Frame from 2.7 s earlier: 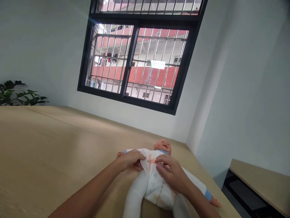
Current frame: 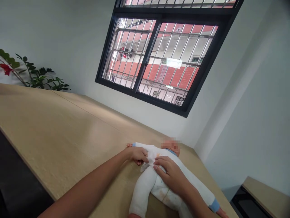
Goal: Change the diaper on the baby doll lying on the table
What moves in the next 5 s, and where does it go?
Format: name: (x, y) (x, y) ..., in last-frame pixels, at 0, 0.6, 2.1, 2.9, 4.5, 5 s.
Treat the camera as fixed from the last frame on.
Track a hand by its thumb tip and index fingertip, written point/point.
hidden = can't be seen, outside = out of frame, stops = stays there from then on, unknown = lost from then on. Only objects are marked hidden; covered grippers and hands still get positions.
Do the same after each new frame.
white patterned diaper: (163, 188) (164, 188) (164, 188) (164, 190) (162, 180) (163, 187)
left hand: (149, 164)/(144, 162) (148, 161)/(143, 160) (145, 154)/(146, 155) (145, 154)/(146, 154) (150, 148)/(149, 150) (151, 148)/(150, 148)
right hand: (156, 167)/(154, 169) (156, 166)/(153, 168) (156, 166)/(153, 168) (145, 167)/(145, 160) (161, 158)/(158, 155) (152, 164)/(148, 160)

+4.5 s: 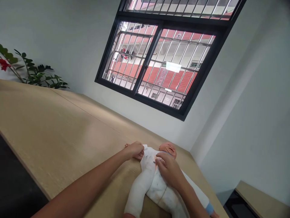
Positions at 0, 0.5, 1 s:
white patterned diaper: (158, 182) (159, 189) (159, 188)
right hand: (158, 160)/(154, 157) (149, 166)/(145, 162) unknown

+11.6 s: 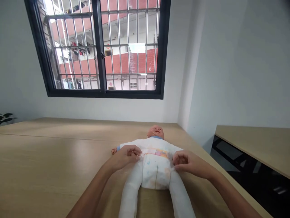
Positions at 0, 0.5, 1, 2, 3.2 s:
left hand: (140, 160)/(142, 157) (146, 157)/(150, 158) (143, 159)/(148, 156) (139, 157)/(141, 157) (143, 152)/(147, 149)
right hand: (175, 170)/(176, 169) (172, 163)/(172, 162) (172, 166)/(172, 167) (171, 163)/(176, 166) (169, 154)/(171, 159)

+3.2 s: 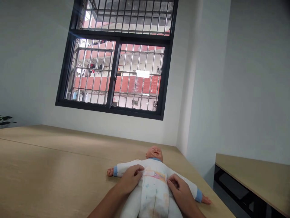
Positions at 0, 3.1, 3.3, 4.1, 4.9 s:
white patterned diaper: (155, 194) (158, 194) (158, 199) (156, 197) (157, 194)
right hand: (168, 180)/(169, 186) (172, 153)/(173, 159) (162, 171)/(169, 181) (170, 179)/(174, 186) (165, 178)/(164, 177)

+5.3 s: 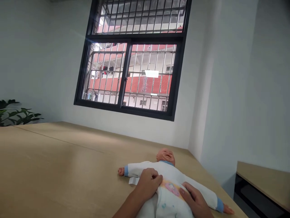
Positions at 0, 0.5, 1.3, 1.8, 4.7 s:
white patterned diaper: (171, 201) (172, 208) (172, 210) (172, 208) hidden
right hand: (179, 187)/(184, 198) (180, 188)/(189, 201) (181, 190)/(191, 203) (180, 190)/(189, 198) unknown

